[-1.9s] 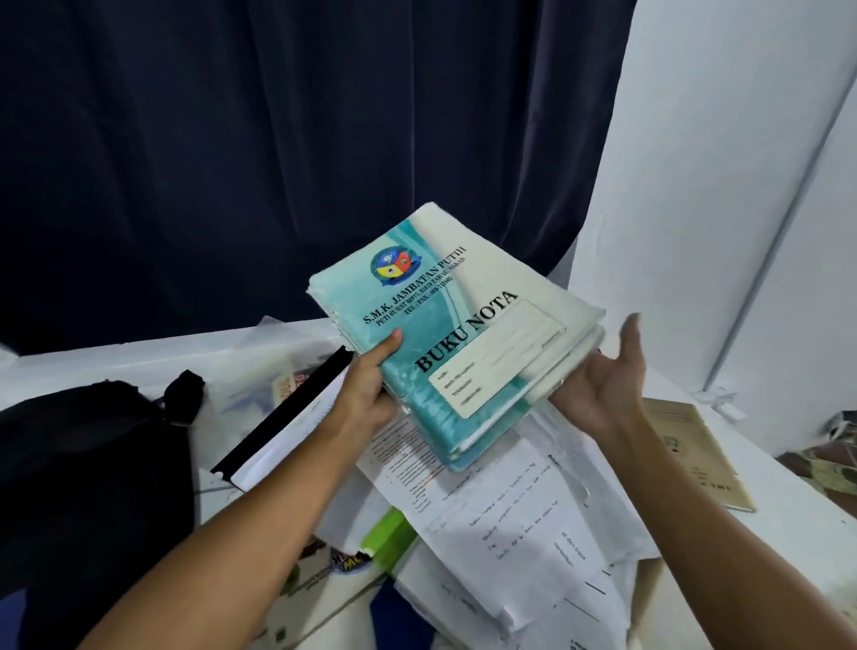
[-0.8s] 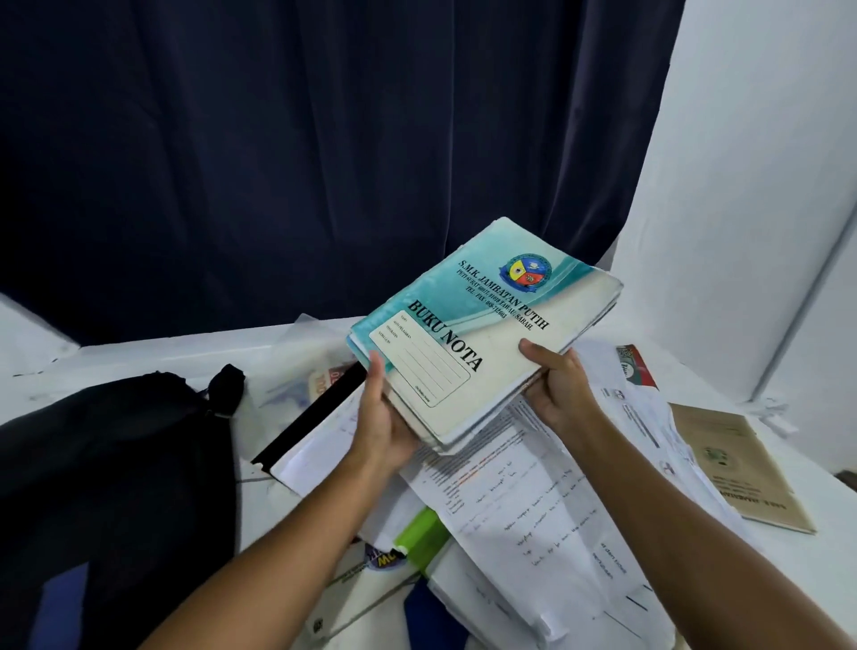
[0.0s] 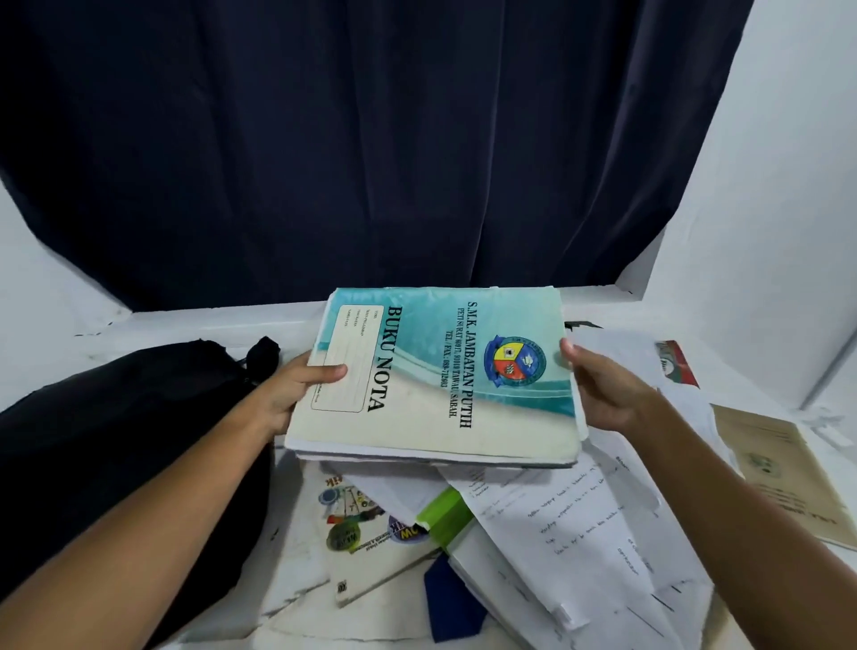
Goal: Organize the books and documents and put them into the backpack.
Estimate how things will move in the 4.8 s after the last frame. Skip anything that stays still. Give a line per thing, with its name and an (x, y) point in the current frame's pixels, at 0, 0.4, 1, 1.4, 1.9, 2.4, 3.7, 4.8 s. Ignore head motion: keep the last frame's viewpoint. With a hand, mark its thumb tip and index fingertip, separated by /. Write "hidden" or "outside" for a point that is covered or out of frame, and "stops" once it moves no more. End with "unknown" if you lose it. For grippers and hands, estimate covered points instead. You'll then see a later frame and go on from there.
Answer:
stack of teal and white notebooks: (439, 373) (353, 410) (252, 459) (241, 494) (236, 484) (214, 457) (137, 472) (208, 440)
black backpack: (134, 449) (134, 449) (134, 449) (134, 449) outside outside (60, 540) (230, 447)
stack of printed worksheets with orange highlights: (576, 516) (576, 516) (576, 516) (576, 516) (576, 516) (576, 516) (576, 516) (550, 479)
left hand: (351, 384)/(361, 360) (256, 409)/(271, 399) (80, 476)/(102, 486) (81, 468)/(79, 418) (86, 439)/(86, 393) (60, 377)/(4, 394) (97, 405)/(110, 379) (468, 434)/(434, 446)
right hand: (556, 347)/(510, 355) (425, 403)/(411, 391) (224, 487)/(251, 453) (164, 544)/(230, 502) (177, 520)/(206, 491) (138, 490)/(167, 463) (67, 465)/(97, 456) (723, 442)/(721, 448)

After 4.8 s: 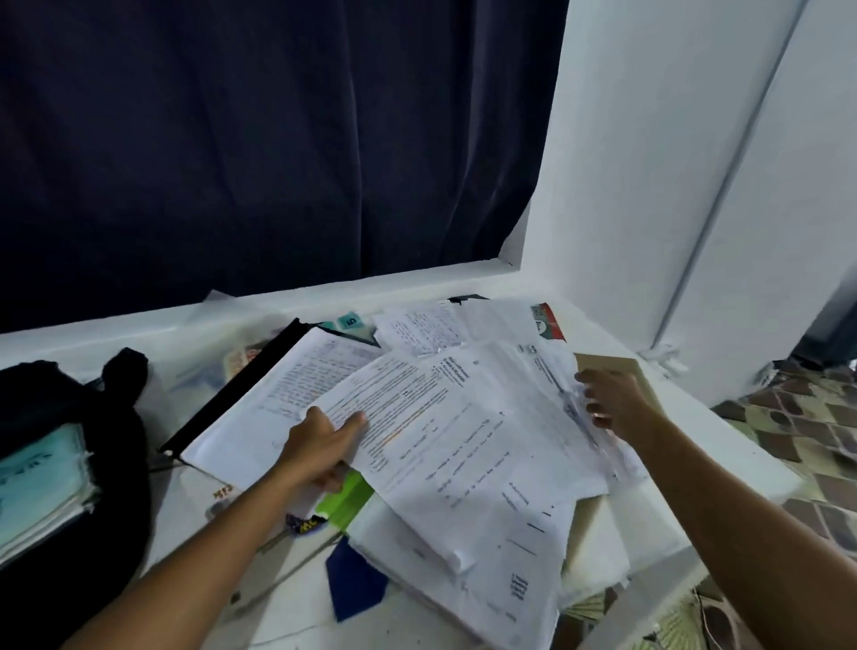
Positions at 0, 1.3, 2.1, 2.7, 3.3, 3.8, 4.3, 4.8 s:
stack of printed worksheets with orange highlights: (449, 442) (510, 435) (548, 410) (499, 309) (489, 327) (501, 303) (523, 338) (523, 345)
left hand: (364, 416)/(332, 434) (452, 389)/(434, 382) (480, 384)/(460, 369) (447, 326)/(442, 298) (451, 321)/(444, 296) (465, 283)/(457, 257) (484, 321)/(484, 299) (489, 348)/(484, 324)
right hand: (579, 381)/(578, 386) (567, 398)/(563, 399) (579, 399)/(563, 373) (544, 339)/(539, 316) (539, 342)/(535, 321) (545, 300)/(547, 284) (571, 326)/(572, 311) (569, 352)/(564, 348)

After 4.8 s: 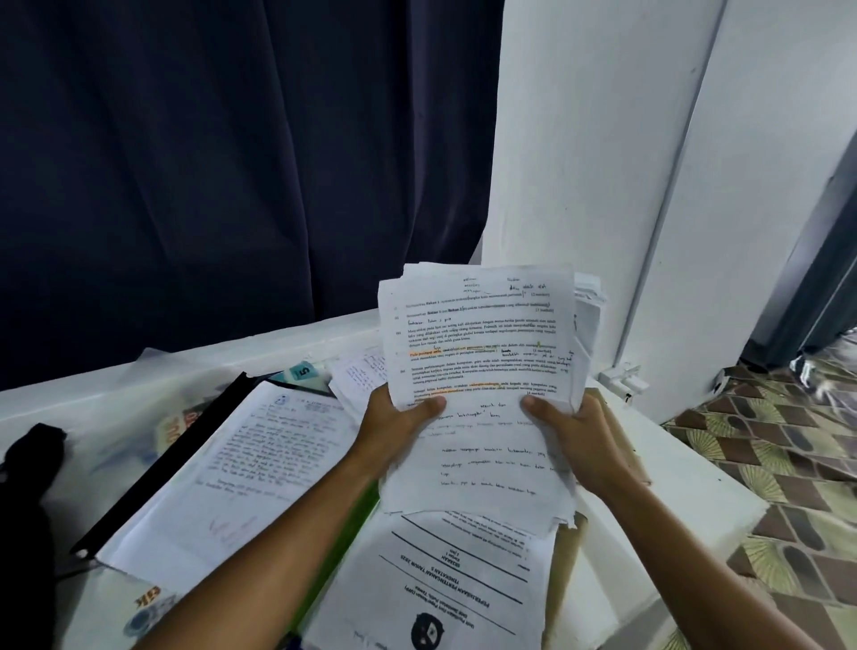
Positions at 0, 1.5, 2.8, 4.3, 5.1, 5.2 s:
stack of printed worksheets with orange highlights: (482, 391) (492, 359) (478, 392) (479, 403) stops
left hand: (445, 400)/(438, 373) (446, 337)/(445, 312) (434, 436)/(414, 412) (421, 392)/(424, 371) stops
right hand: (528, 400)/(523, 396) (540, 366)/(525, 350) (511, 437)/(507, 425) (532, 419)/(536, 387) (536, 428)/(547, 381) (531, 431)/(534, 392)

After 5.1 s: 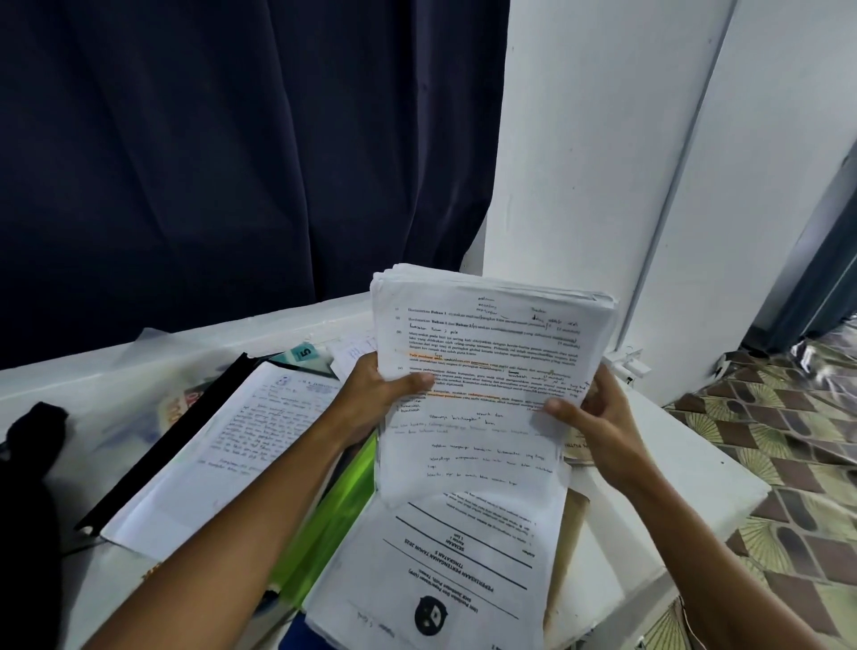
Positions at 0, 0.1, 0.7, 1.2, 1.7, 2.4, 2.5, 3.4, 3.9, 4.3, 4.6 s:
stack of printed worksheets with orange highlights: (485, 386) (482, 386) (480, 360) (487, 388) (468, 538) (452, 561) (451, 565) (440, 561) stops
green folder with clear cover: (422, 556) (422, 556) (422, 556) (422, 556) (422, 556) (422, 556) (422, 556) (296, 513) (207, 552) (398, 568) (416, 567)
left hand: (431, 377)/(435, 354) (431, 376)/(434, 354) (424, 379)/(423, 360) (433, 399)/(433, 377) (415, 497)/(405, 484) (401, 514)/(379, 498) (389, 504)/(374, 489) (230, 442)/(223, 449) (320, 437)/(316, 437) (413, 454)/(401, 468) (400, 472)/(400, 461)
right hand: (541, 410)/(552, 363) (536, 413)/(539, 374) (514, 388)/(511, 380) (523, 397)/(517, 390) (524, 517)/(526, 501) (521, 548)/(564, 532) (525, 539)/(575, 517) (430, 481)/(446, 460) (466, 451)/(458, 454) (547, 446)/(502, 465) (527, 509)/(528, 498)

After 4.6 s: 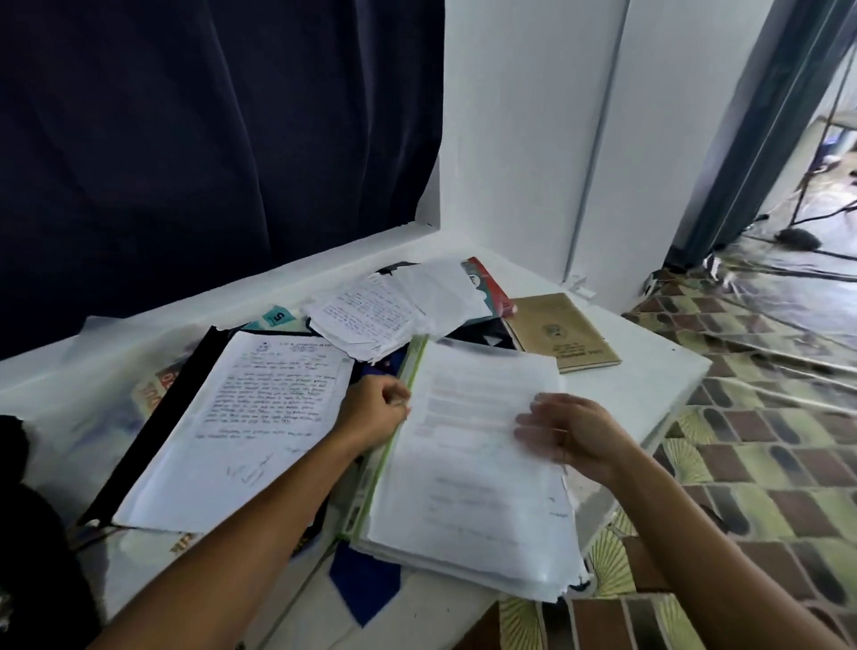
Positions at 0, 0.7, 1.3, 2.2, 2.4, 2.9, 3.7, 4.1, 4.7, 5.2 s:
stack of printed worksheets with orange highlights: (475, 462) (482, 455) (483, 380) (479, 312) (474, 313) (472, 312) (506, 320) (482, 303) (198, 279) outside
green folder with clear cover: (462, 462) (462, 454) (464, 380) (455, 315) (448, 317) (444, 316) (483, 319) (463, 303) (187, 273) outside
left hand: (408, 406)/(406, 397) (435, 415)/(428, 398) (428, 376)/(423, 339) (424, 332)/(416, 303) (425, 331)/(418, 302) (424, 326)/(417, 298) (461, 334)/(449, 302) (428, 283)/(412, 272) (117, 411)/(98, 386) outside
right hand: (531, 412)/(529, 405) (557, 434)/(555, 444) (535, 375)/(551, 362) (533, 333)/(521, 320) (515, 329)/(506, 318) (516, 270)/(524, 249) (543, 353)/(537, 320) (531, 324)/(511, 308) (214, 358)/(219, 321) (100, 333)/(17, 419)

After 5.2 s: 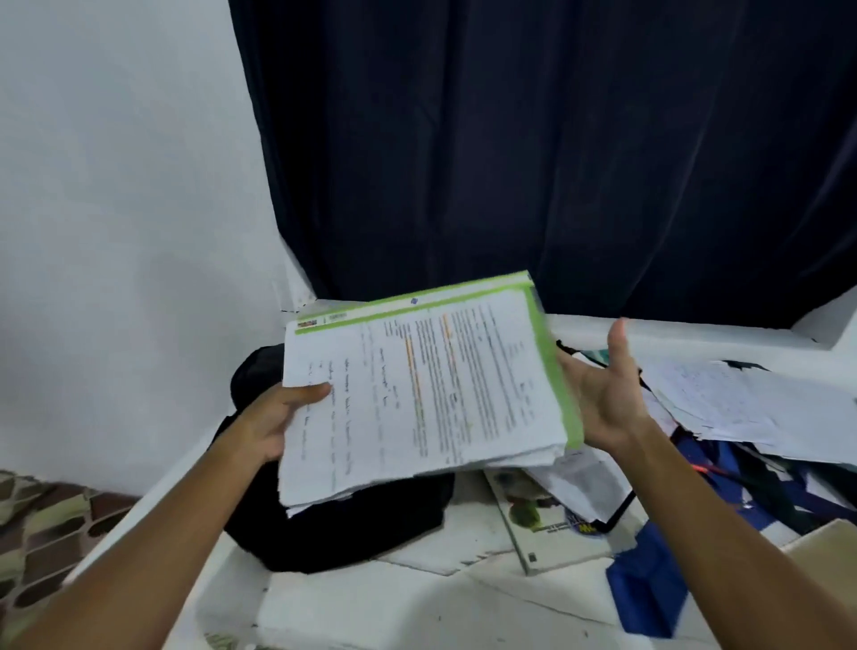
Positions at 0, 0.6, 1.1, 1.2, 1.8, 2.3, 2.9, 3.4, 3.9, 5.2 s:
black backpack: (315, 516) (315, 516) (326, 467) (327, 468) (354, 465) (358, 462) (336, 463) (348, 411) stops
stack of printed worksheets with orange highlights: (422, 395) (401, 473) (406, 456) (401, 456) (393, 414) (367, 398) (354, 415) (344, 417) (344, 417) hidden
green folder with clear cover: (428, 389) (405, 475) (407, 458) (403, 457) (395, 416) (372, 400) (357, 417) (352, 423) (352, 423) hidden
small handwritten paper sheets: (743, 406) (743, 406) (743, 406) (743, 406) (743, 406) (743, 406) (743, 406) (743, 406) (743, 406) (758, 421)
left hand: (335, 400)/(345, 379) (307, 438)/(310, 444) (314, 391)/(301, 355) (315, 385)/(304, 356) (316, 327)/(285, 338) (311, 328)/(276, 331) (320, 357)/(308, 353) (471, 385)/(465, 368) (649, 402)/(629, 394) (756, 415)/(726, 395)
right hand: (613, 312)/(520, 338) (452, 486)/(434, 458) (432, 472)/(426, 443) (427, 465)/(424, 439) (370, 421)/(382, 406) (328, 399)/(353, 399) (325, 391)/(338, 404) (515, 403)/(508, 405) (823, 435)/(815, 436) (816, 407)/(823, 410)

